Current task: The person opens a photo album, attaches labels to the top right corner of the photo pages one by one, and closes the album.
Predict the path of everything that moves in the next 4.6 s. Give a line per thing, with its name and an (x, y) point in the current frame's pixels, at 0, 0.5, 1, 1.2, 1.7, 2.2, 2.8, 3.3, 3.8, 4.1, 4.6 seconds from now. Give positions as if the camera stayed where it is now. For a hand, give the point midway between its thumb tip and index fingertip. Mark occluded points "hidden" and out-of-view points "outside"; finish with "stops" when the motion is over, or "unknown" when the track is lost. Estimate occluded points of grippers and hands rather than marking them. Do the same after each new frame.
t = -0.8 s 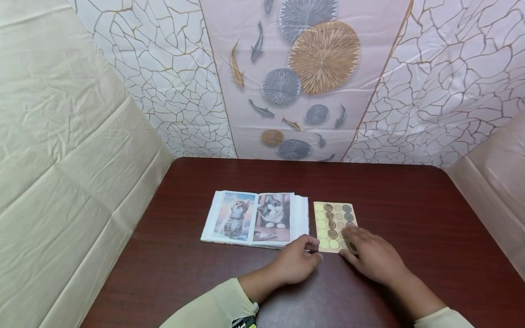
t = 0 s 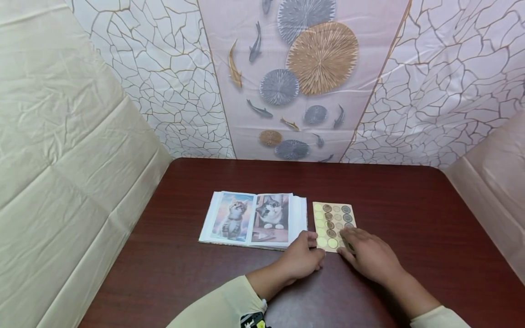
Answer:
round brown sticker: (331, 233) (336, 230) (338, 229) (338, 229) (337, 230) (341, 229) (343, 229) (347, 228) (346, 233) stops
left hand: (326, 243) (326, 232) (335, 229) (335, 229) (333, 232) (336, 233) (338, 233) (335, 232) (329, 231) (330, 236) (313, 237)
right hand: (344, 238) (346, 235) (347, 235) (347, 235) (347, 232) (344, 232) (348, 230) (355, 229) (353, 233) stops

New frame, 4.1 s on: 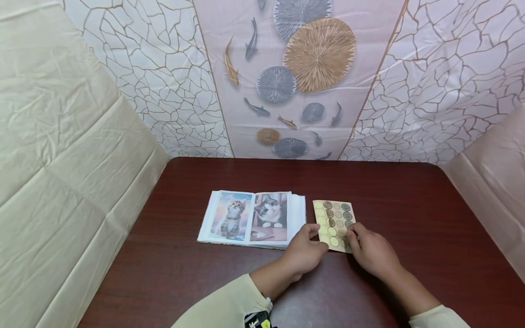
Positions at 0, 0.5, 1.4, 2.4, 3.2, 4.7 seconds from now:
round brown sticker: (344, 232) (343, 233) (342, 229) (310, 204) (289, 193) (259, 191)
left hand: (328, 235) (312, 236) (277, 242) (255, 241) unknown
right hand: (352, 232) (351, 233) (350, 229) (318, 204) (297, 195) (269, 192)

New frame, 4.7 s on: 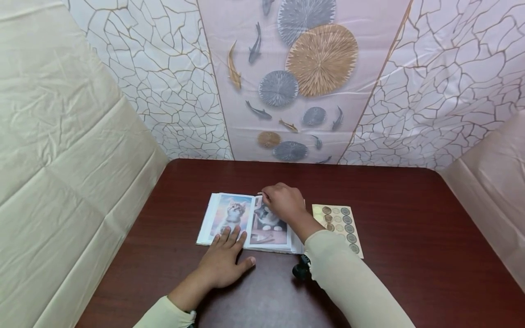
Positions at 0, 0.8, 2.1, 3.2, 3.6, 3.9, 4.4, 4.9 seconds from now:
round brown sticker: (260, 193) (255, 194) (248, 193) (249, 196) stops
right hand: (270, 195) (265, 196) (260, 197) (259, 199) (257, 201) (256, 203) (253, 204) (251, 208)

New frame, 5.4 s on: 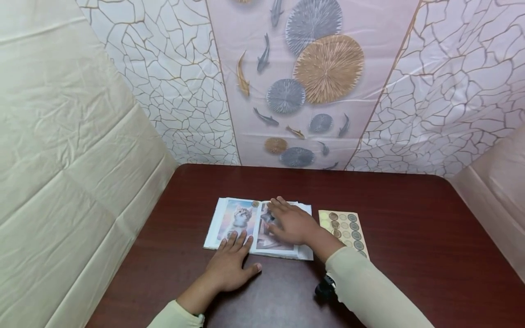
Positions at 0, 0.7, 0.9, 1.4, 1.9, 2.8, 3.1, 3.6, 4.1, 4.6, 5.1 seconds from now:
left hand: (262, 249) (262, 248) (260, 245) (263, 238) (277, 238) (310, 249) (319, 251) (330, 254) (336, 253) (338, 250) (332, 241)
right hand: (273, 213) (290, 221) (296, 222) (315, 226) (331, 230) (346, 240) (347, 243) (348, 245) (348, 246) (348, 246) (350, 241)

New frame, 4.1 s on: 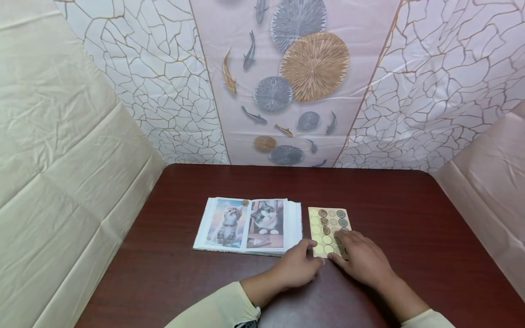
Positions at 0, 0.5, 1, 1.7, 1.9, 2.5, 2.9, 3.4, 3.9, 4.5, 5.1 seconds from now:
round brown sticker: (326, 231) (326, 231) (328, 229) (332, 226) (333, 225) (331, 225) (335, 225) (337, 225) (339, 225) (344, 227) (341, 232)
left hand: (325, 249) (327, 246) (321, 238) (326, 227) (330, 226) (329, 230) (330, 230) (333, 232) (331, 232) (331, 233) (324, 229)
right hand: (337, 242) (337, 242) (338, 237) (342, 234) (342, 234) (343, 235) (343, 227) (341, 226) (345, 225) (353, 225) (351, 230)

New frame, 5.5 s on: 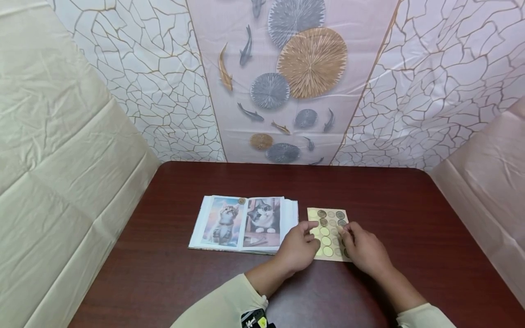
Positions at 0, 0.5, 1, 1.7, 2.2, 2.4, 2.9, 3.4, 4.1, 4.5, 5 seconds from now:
round brown sticker: (339, 231) (338, 232) (337, 233) (337, 233) (334, 226) (325, 221) (311, 208) (304, 205) (297, 202) (295, 200) (291, 200)
left hand: (324, 232) (316, 240) (291, 240) unknown
right hand: (347, 231) (346, 232) (345, 232) (345, 232) (342, 225) (334, 221) (317, 209) (310, 206) (305, 203) (301, 201) (298, 202)

